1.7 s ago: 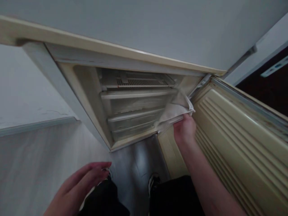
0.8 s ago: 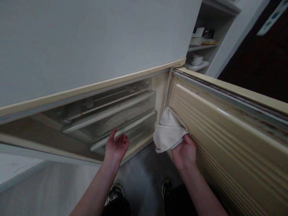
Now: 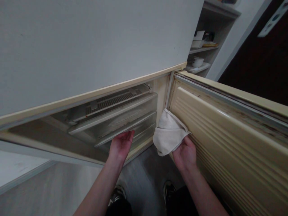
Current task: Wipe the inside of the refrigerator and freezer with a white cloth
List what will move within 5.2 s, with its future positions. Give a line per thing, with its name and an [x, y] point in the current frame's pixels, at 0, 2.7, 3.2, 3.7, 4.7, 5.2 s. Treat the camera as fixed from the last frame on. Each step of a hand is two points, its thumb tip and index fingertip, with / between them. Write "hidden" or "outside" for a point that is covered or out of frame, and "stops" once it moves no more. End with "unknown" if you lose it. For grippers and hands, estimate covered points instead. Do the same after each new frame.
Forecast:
white cloth: [169, 133] hidden [86, 178] [107, 182] [143, 159] [151, 132]
white plastic freezer drawer: [117, 119] [132, 149] [130, 142] [132, 145] [131, 148] [133, 151]
left hand: [126, 136]/[123, 132] [137, 161]/[154, 158] [135, 161]/[149, 174] [144, 163]/[156, 179] [139, 168]/[157, 177] [140, 168]/[156, 181]

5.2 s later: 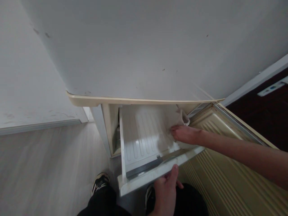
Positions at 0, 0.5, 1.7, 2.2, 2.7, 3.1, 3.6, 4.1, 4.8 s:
white cloth: [168, 136] [173, 122] hidden [131, 109] [159, 110] [127, 114] [131, 156] [136, 120] [144, 109]

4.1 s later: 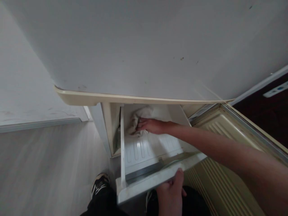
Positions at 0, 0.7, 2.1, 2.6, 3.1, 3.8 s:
white cloth: [138, 120] [147, 108] [160, 123] [160, 110] [172, 145] [177, 154]
right hand: [144, 129]/[136, 134] [156, 116]/[147, 114] [164, 130]/[157, 125] [167, 117]/[161, 113] [182, 152]/[180, 154] [187, 153]/[189, 157]

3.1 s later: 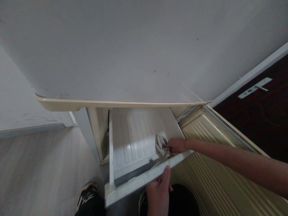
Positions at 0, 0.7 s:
white cloth: [162, 146] [167, 154]
right hand: [172, 152]/[170, 154] [175, 152]/[177, 156]

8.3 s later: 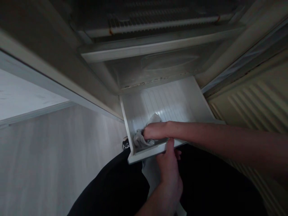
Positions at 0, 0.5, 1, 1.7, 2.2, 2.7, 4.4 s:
white cloth: [144, 136] [150, 130] [156, 124] [150, 99] [153, 94] [156, 91] [176, 100]
white plastic freezer drawer: [167, 120] [166, 120] [164, 121] [163, 121] stops
left hand: [170, 139]/[173, 143] [171, 138]/[174, 144] [170, 138]/[173, 143] [171, 138]/[174, 142] [171, 138]/[175, 144] [171, 137]/[176, 147] [172, 137]/[178, 147]

